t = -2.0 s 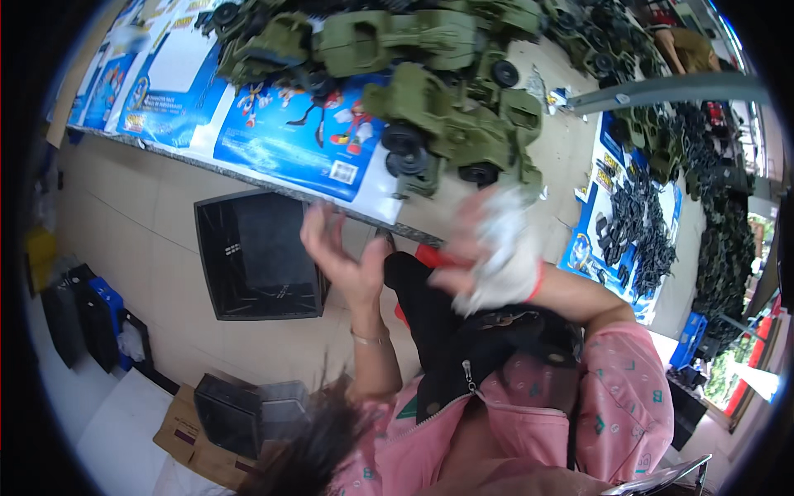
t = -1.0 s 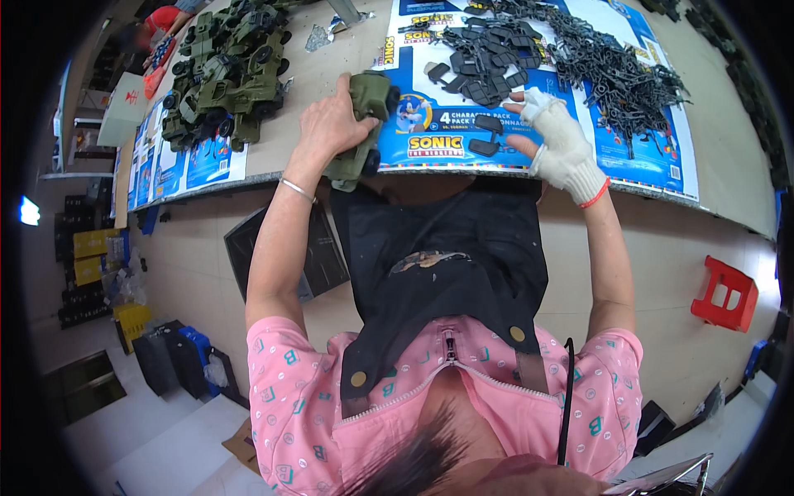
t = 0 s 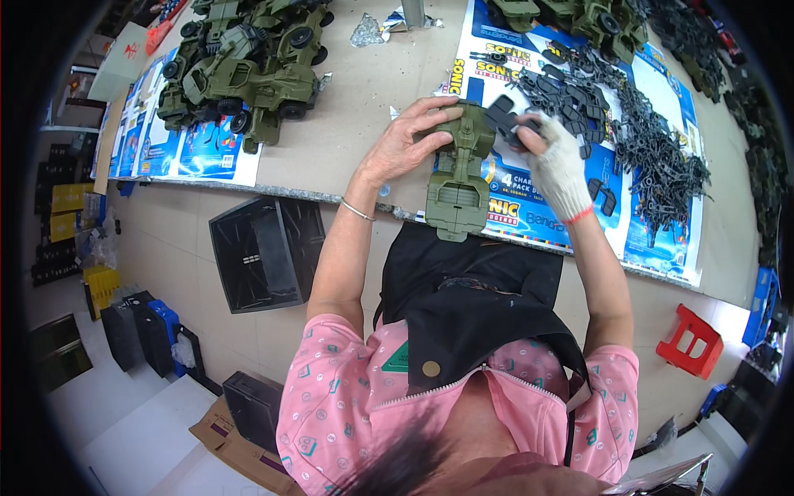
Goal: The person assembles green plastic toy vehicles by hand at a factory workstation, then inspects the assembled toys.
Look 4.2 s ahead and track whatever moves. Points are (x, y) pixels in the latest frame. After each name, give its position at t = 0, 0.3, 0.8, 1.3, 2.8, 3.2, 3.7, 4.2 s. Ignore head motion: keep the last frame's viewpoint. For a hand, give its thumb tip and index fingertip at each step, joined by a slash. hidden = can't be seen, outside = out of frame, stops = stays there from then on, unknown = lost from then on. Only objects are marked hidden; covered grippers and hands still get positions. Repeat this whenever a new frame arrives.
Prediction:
green toy vehicle: (460, 170) (456, 171) (455, 172) (447, 174) (493, 169) (492, 168) (493, 172) (485, 189)
black plastic twin-seat piece: (509, 120) (473, 114) (463, 112) (460, 116) (468, 125) (470, 121) (479, 127) hidden
left hand: (448, 140)/(457, 114) (447, 141)/(451, 112) (447, 146)/(442, 108) (428, 144)/(440, 101) (473, 157)/(453, 119) (473, 158)/(455, 119) (480, 167)/(463, 128) (487, 184)/(467, 134)
right hand: (516, 134)/(513, 122) (485, 115)/(489, 115) (482, 129)/(488, 116) (473, 141)/(484, 120) (557, 230)/(566, 209) (518, 158)/(529, 131) (499, 89)/(519, 104) (452, 148)/(447, 120)

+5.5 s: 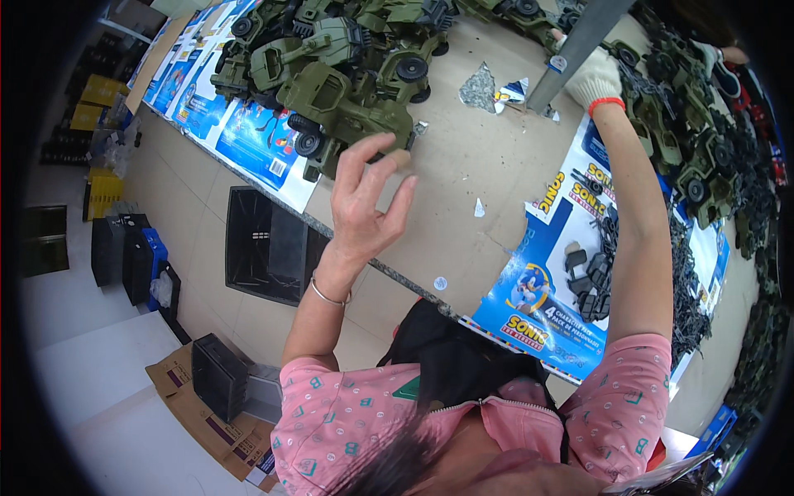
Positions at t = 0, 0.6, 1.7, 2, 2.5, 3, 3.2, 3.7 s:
green toy vehicle: hidden hidden (511, 178) (528, 260) (539, 278) (522, 278) (512, 261) (525, 264)
black plastic twin-seat piece: hidden hidden hidden hidden hidden (588, 332) (572, 264) (583, 225)
left hand: (402, 178)/(398, 157) outside (491, 218)/(490, 212) (507, 326)/(530, 304) (525, 271)/(545, 221) (497, 286)/(484, 232) (477, 314)/(459, 274) (523, 242)/(533, 205)
right hand: (569, 58)/(556, 33) (591, 104)/(590, 82) (613, 285)/(623, 283) (603, 296)/(617, 286) (620, 302)/(625, 295) (592, 344)/(587, 333) (576, 276)/(572, 266) (586, 240)/(582, 229)

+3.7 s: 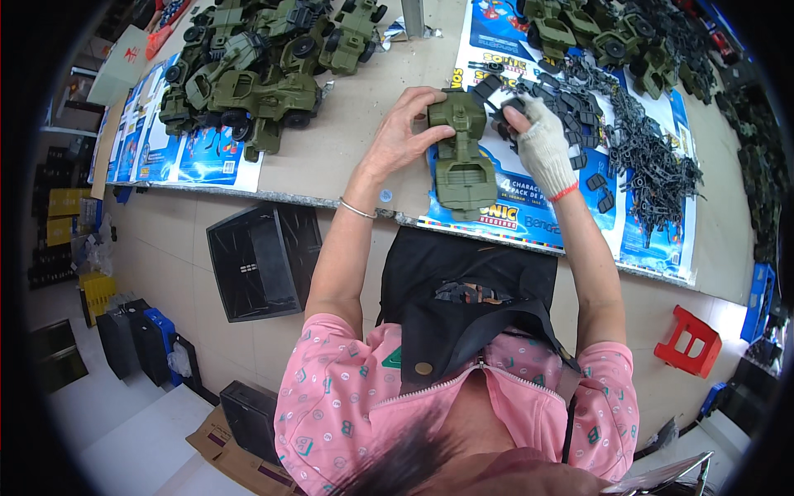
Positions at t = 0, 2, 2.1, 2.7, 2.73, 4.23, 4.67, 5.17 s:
green toy vehicle: (460, 153) (480, 180) (485, 182) (504, 185) (503, 186) (499, 167) outside hidden
black plastic twin-seat piece: (500, 99) (466, 127) (467, 131) (480, 137) (479, 138) (475, 128) hidden hidden
left hand: (447, 132)/(443, 100) (453, 157)/(454, 116) (460, 166)/(455, 125) (477, 173)/(464, 133) (478, 173)/(464, 133) (488, 162)/(455, 120) (397, 58)/(365, 30) (365, 43)/(358, 24)
right hand: (507, 109)/(504, 107) (609, 164)/(621, 159) (619, 162)/(626, 153) (512, 148)/(511, 141) (512, 150)/(511, 142) (471, 144)/(477, 97) (571, 11)/outside (566, 125)/(569, 118)

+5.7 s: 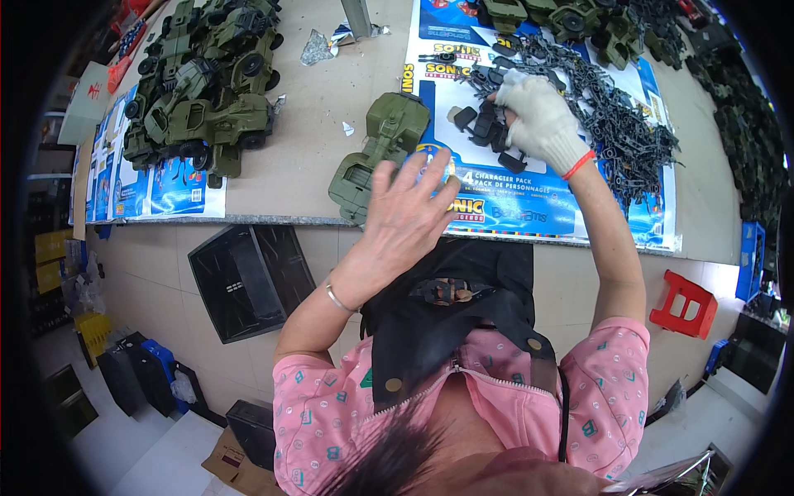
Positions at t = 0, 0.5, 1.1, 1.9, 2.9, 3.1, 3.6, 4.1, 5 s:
green toy vehicle: (377, 155) (395, 159) (435, 168) (432, 173) (430, 169) (442, 168) (456, 174) (464, 170) (479, 201)
black plastic twin-seat piece: hidden (526, 97) (457, 100) (434, 109) (425, 111) (429, 111) (429, 122) (441, 121) (430, 74)
left hand: (434, 202)/(442, 175) (418, 152)/(394, 96) (416, 143)/(420, 112) (417, 146)/(406, 108) (407, 148)/(416, 108) (415, 148)/(418, 108) (423, 160)/(417, 120) (440, 161)/(429, 121) (460, 182)/(443, 140)
right hand: (511, 112)/(499, 97) (532, 110)/(528, 89) (470, 102)/(460, 102) (451, 125)/(458, 112) (564, 167)/(558, 140) (571, 176)/(565, 150) (579, 131)/(588, 110) (560, 101)/(565, 87) (417, 158)/(412, 127)

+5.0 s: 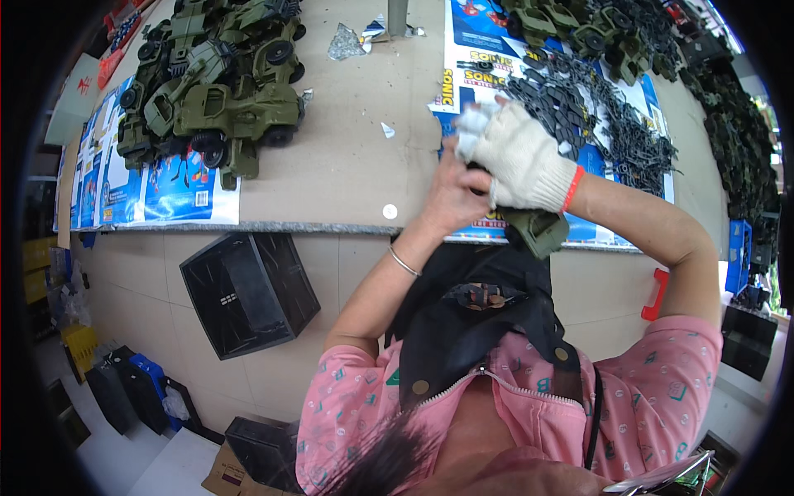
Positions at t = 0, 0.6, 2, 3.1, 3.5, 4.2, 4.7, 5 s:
green toy vehicle: (521, 208) (508, 88) hidden hidden hidden hidden hidden hidden
green toy vehicle: hidden hidden (460, 133) (460, 137) (460, 137) (454, 121) (495, 139) (475, 170)
black plastic twin-seat piece: (482, 82) (477, 50) hidden hidden hidden hidden hidden hidden
black plastic twin-seat piece: hidden hidden (548, 110) (540, 133) (530, 176) (550, 162) (508, 102) (515, 108)
left hand: (499, 190)/(489, 148) (493, 97)/(451, 48) (429, 203)/(462, 195) (529, 164)/(519, 139) (519, 174)/(515, 152) (454, 134)/(436, 113) (472, 123)/(457, 79) (459, 143)/(460, 109)
right hand: (468, 165)/(461, 133) (532, 147)/(541, 76) (556, 107)/(559, 94) (551, 140)/(537, 134) (549, 188)/(529, 163) (556, 164)/(550, 156) (518, 112)/(509, 106) (523, 115)/(514, 109)

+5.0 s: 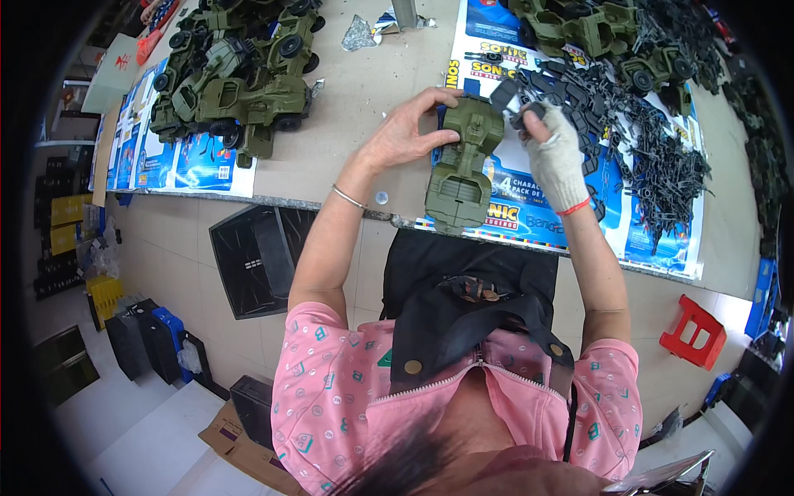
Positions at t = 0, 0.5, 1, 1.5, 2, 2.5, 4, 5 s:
green toy vehicle: (463, 165) (467, 166) (466, 169) (465, 168) (482, 168) (491, 168) (492, 180) (378, 84)
black plastic twin-seat piece: (516, 102) (486, 104) (477, 108) (471, 108) (461, 113) (472, 112) hidden hidden
left hand: (452, 137)/(453, 102) (455, 140)/(456, 103) (459, 143)/(446, 95) (448, 148)/(457, 96) (457, 152)/(447, 106) (469, 155)/(454, 108) (489, 168)/(470, 126) (386, 106)/(411, 90)
right hand: (522, 109)/(517, 103) (496, 113)/(504, 110) (488, 131)/(497, 119) (555, 169)/(555, 149) (621, 176)/(631, 165) (562, 197)/(559, 191) (453, 129)/(458, 94) (591, 128)/(558, 125)

